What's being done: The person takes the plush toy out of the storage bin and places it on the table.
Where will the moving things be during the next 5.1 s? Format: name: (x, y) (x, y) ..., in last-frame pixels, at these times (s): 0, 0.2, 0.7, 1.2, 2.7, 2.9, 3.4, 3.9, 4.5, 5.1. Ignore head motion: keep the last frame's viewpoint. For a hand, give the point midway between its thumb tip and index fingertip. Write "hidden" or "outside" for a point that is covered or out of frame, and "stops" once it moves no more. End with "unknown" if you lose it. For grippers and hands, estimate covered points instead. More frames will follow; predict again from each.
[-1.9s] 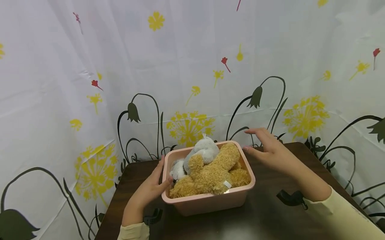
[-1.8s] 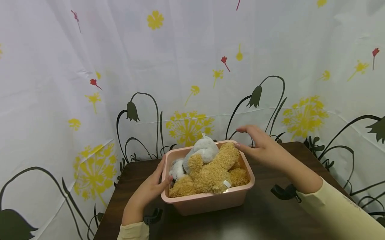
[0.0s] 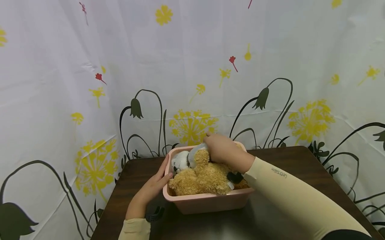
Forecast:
grey and white plush husky: (194, 155) (196, 150) (204, 126) (233, 110) (314, 145) (312, 144) (315, 145) (312, 146) stops
right hand: (199, 146) (204, 144) (217, 127) (240, 120) (300, 150) (299, 152) (303, 155) (304, 156) (301, 155) (317, 162)

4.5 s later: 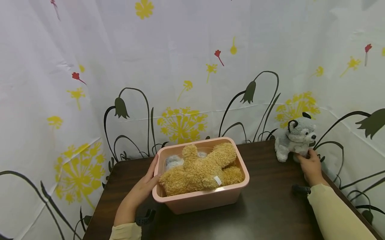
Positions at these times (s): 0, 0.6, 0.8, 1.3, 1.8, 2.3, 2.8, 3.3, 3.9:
golden teddy bear: (200, 171) (200, 171) (200, 171) (200, 171) (198, 173) (197, 174) (196, 173) (201, 162) hidden
right hand: (289, 147) (304, 153) (318, 145) (237, 119) (193, 162) (191, 168) (191, 167) (201, 151) unknown

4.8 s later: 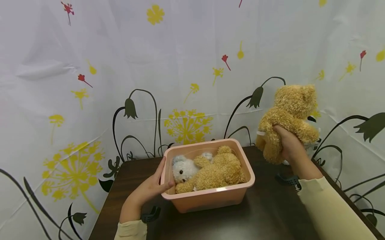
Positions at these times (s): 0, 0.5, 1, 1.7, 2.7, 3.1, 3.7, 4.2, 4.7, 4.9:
golden teddy bear: hidden hidden (278, 142) (271, 148) (266, 146) (265, 147) (262, 147) (259, 149) stops

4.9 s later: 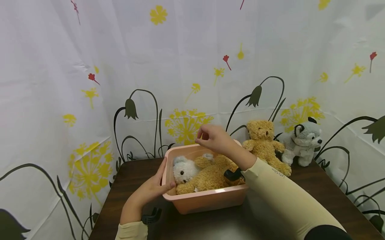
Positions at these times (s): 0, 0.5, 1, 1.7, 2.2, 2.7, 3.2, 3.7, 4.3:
golden teddy bear: (211, 176) (211, 176) (209, 176) (208, 176) (204, 174) (206, 175) (213, 171) (239, 152) (300, 131)
right hand: (190, 141) (194, 167) (208, 160) (217, 166) (205, 156) (202, 155) (212, 146) (238, 121) (305, 100)

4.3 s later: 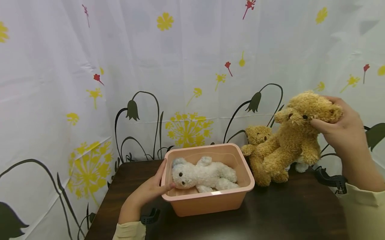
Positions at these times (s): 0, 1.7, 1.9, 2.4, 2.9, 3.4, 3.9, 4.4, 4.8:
golden teddy bear: (296, 135) (325, 176) (323, 176) (325, 177) (330, 174) stops
white teddy bear: (204, 175) (204, 175) (204, 175) (204, 175) (204, 175) (204, 175) (204, 175) (204, 175) (189, 176)
right hand: (303, 107) (347, 156) (337, 159) (348, 166) unknown

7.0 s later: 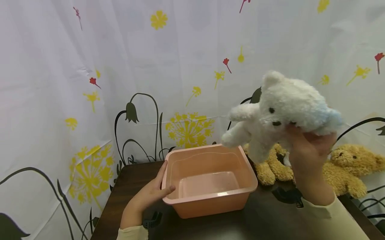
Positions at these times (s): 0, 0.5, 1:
white teddy bear: (276, 117) (300, 155) hidden
right hand: (283, 115) (319, 130) unknown

